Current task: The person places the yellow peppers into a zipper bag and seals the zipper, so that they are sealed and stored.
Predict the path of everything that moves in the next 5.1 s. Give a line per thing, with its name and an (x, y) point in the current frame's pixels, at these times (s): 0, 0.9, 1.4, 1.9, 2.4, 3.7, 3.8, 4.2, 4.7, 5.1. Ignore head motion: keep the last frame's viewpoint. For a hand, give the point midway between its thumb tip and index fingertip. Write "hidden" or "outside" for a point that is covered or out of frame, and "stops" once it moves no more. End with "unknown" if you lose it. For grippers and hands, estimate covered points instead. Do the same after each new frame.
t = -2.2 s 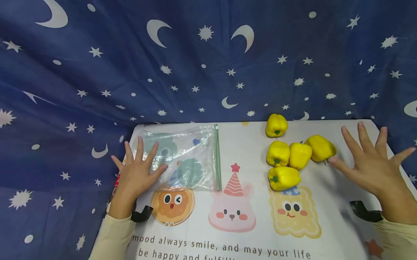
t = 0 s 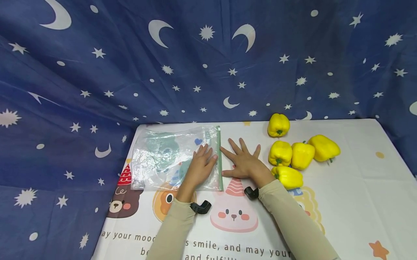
clear zipper bag with green seal: hidden (178, 158) (177, 157) (178, 157) (177, 156) (187, 154) stops
right hand: (220, 160) (220, 161) (220, 161) (220, 160) (220, 160) (230, 159) (230, 159) (230, 159) (238, 149) (261, 146)

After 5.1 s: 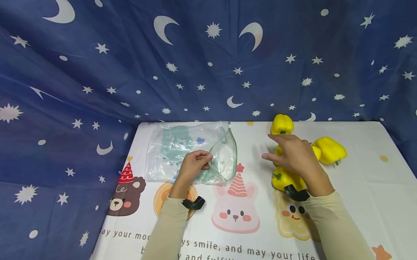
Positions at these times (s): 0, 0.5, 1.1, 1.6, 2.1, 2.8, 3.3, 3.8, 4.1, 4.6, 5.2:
yellow bell pepper: (280, 153) (280, 153) (284, 154) (284, 155) (282, 150) (257, 150) (242, 152) (236, 154) (233, 153) (228, 151) (228, 147)
right hand: (265, 147) (280, 150) (281, 153) (282, 153) (279, 149) (256, 148) (241, 151) (233, 154) (230, 152) (229, 150) (231, 146)

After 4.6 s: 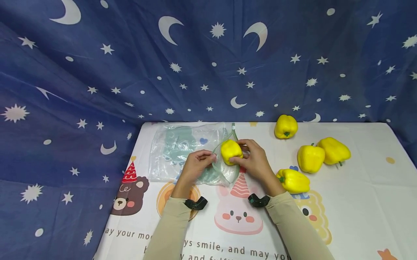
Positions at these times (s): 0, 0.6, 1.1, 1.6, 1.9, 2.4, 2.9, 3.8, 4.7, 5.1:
yellow bell pepper: (231, 152) (231, 148) (230, 149) (229, 147) (229, 146) (229, 146) (227, 145) (220, 141) stops
right hand: (232, 151) (235, 146) (237, 150) (236, 149) (240, 148) (238, 153) (236, 151) (233, 150) (245, 154) (268, 168)

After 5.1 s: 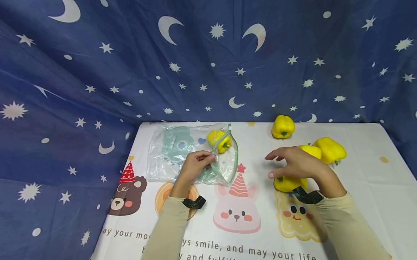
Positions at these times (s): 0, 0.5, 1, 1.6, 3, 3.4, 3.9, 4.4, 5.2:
yellow bell pepper: (290, 182) (290, 181) (288, 180) (285, 177) (258, 152) (250, 152) (242, 151) (235, 150) (234, 151)
right hand: (266, 168) (278, 174) (275, 176) (272, 171) (259, 145) (253, 147) (247, 148) (241, 149) (247, 152)

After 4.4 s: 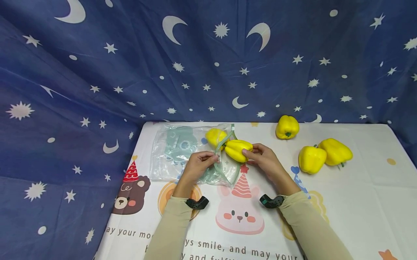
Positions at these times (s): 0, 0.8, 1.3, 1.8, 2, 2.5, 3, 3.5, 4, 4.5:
yellow bell pepper: (238, 150) (238, 152) (233, 151) (228, 149) (226, 148) (221, 146) stops
right hand: (244, 149) (251, 152) (246, 152) (239, 149) (237, 148) (233, 146) (232, 146) (251, 142) (277, 135) (284, 135)

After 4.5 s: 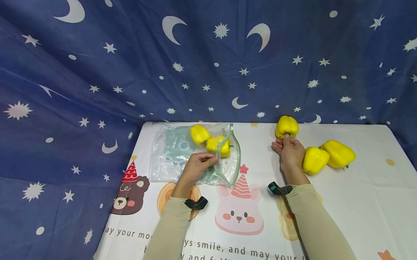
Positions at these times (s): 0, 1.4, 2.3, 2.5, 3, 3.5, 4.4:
yellow bell pepper: (287, 127) (266, 135) (252, 147) (249, 148) (246, 149) (243, 149) (237, 149)
right hand: (284, 135) (275, 141) (262, 140) (259, 141) (255, 141) (251, 143) (245, 144)

